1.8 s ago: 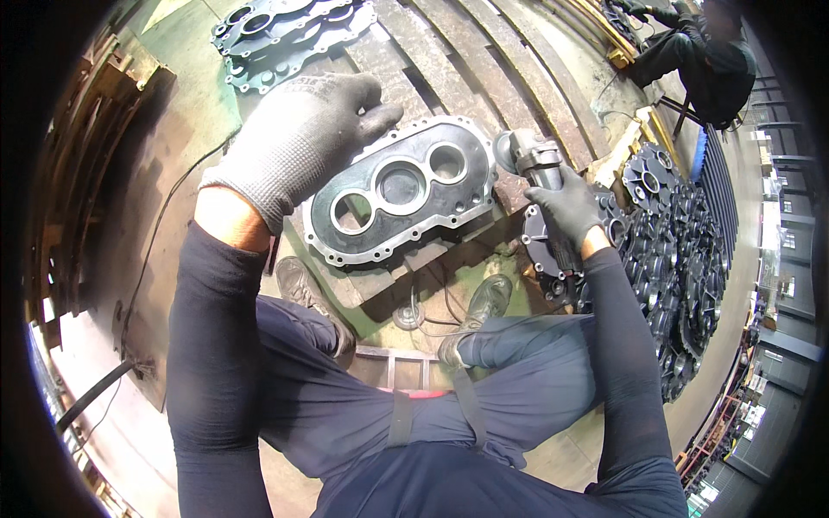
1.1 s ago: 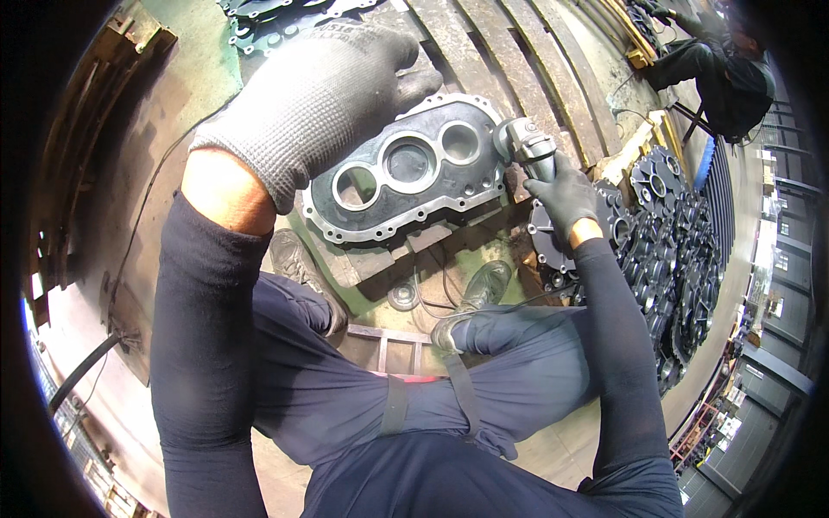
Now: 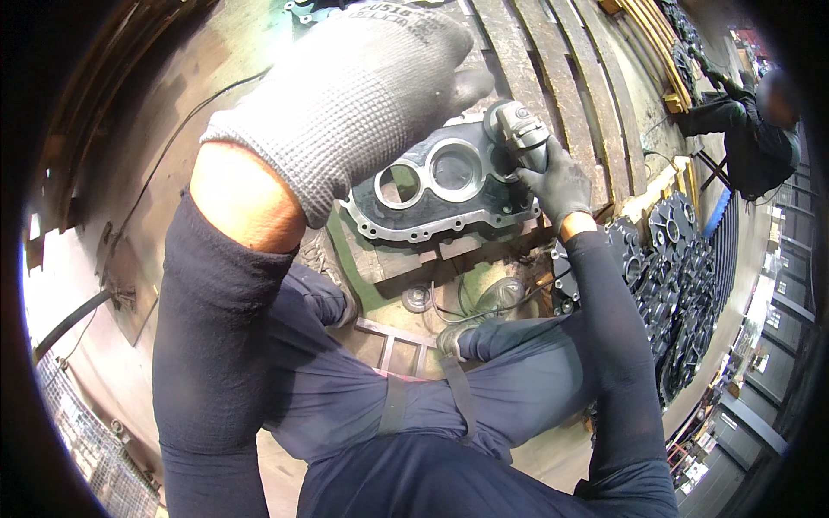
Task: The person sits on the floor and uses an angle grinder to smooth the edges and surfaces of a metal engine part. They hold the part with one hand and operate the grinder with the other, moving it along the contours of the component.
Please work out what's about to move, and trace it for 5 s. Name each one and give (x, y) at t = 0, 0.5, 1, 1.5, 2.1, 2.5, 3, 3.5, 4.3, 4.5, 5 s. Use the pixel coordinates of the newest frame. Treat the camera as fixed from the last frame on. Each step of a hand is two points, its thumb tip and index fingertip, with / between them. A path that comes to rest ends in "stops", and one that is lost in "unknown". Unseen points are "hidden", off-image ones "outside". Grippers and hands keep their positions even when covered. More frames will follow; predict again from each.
angle grinder: (534, 155) (501, 156) (460, 164) (436, 186) (419, 217) (422, 241) (423, 250) (455, 271) (507, 265) (520, 266) (537, 270)
left hand: (480, 89)/(453, 61) (486, 71)/(426, 77) (426, 69)/(395, 65) (382, 73)/(375, 77) (405, 65)/(391, 71) (403, 72)/(387, 78) (422, 83)/(405, 79) (489, 67)/(464, 94) (560, 146)/(518, 120) (532, 147)/(527, 119) (549, 149)/(531, 125)
right hand: (527, 174)/(550, 147) (493, 177)/(515, 137) (451, 182)/(464, 136) (433, 205)/(434, 154) (425, 243)/(422, 190) (421, 269)/(420, 213) (426, 277)/(430, 231) (455, 301)/(463, 244) (497, 289)/(514, 243) (506, 287)/(525, 242) (524, 289)/(548, 255)

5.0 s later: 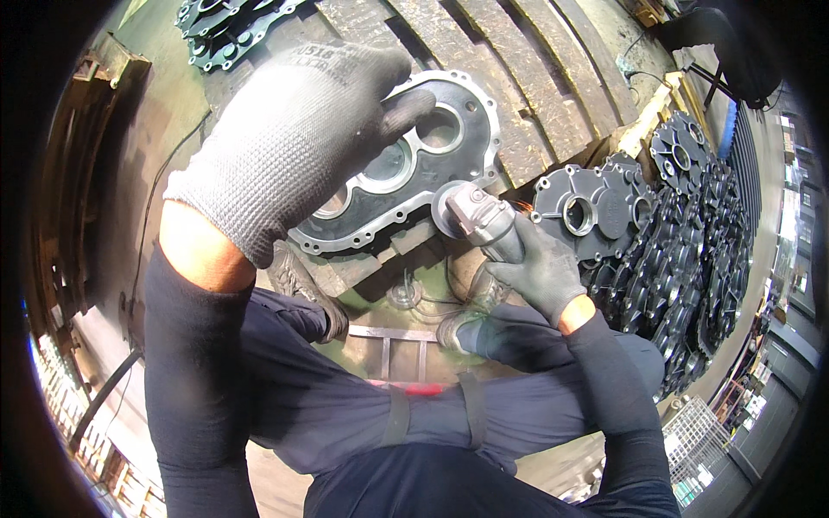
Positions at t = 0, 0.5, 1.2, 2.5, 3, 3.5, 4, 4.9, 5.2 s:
angle grinder: (503, 240) (524, 223) (532, 177) (510, 234) (467, 242) (533, 191) (568, 160) (690, 217) (601, 196)
left hand: (408, 103)/(388, 83) (422, 106)/(401, 81) (411, 98)/(388, 75) (390, 104)/(355, 89) (377, 104)/(342, 86) (367, 88)/(334, 72) (348, 111)/(318, 94) (410, 220)/(399, 191) (428, 255)/(413, 229)
right hand: (491, 266)/(512, 218) (513, 247)/(531, 200) (515, 195)/(539, 160) (498, 260)/(517, 223) (455, 272)/(468, 218) (509, 211)/(533, 177) (545, 162)/(559, 143) (740, 190)/(693, 165) (598, 158)/(582, 157)

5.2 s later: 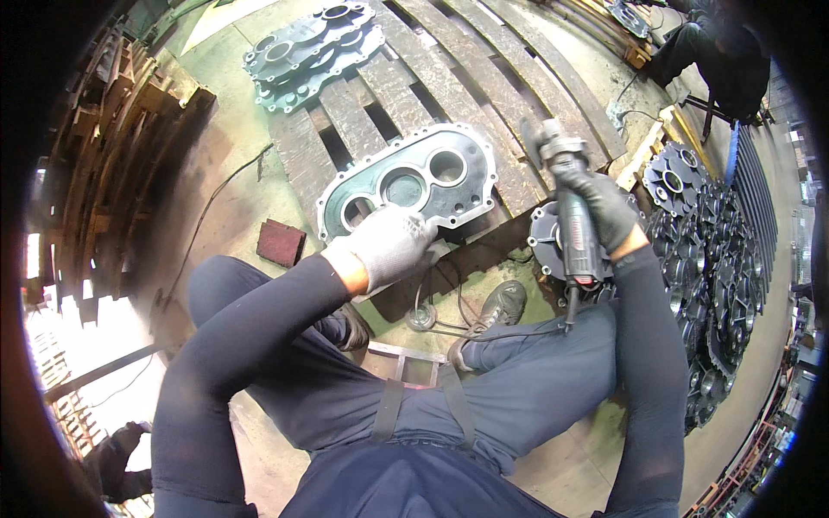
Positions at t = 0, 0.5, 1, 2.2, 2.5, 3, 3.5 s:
angle grinder: (573, 205) (542, 196) (519, 167) (432, 151) (422, 153) (403, 162) (383, 175)
left hand: (432, 258)/(422, 238) (417, 271)/(409, 261) (421, 275)/(418, 271) (426, 290)/(425, 286) (436, 297)/(444, 284) stops
right hand: (560, 170)/(556, 178) (515, 170)/(525, 185) (495, 148)/(504, 155) (402, 141)/(419, 147) (389, 147)/(408, 151) (368, 157)/(392, 155) (348, 175)/(371, 170)

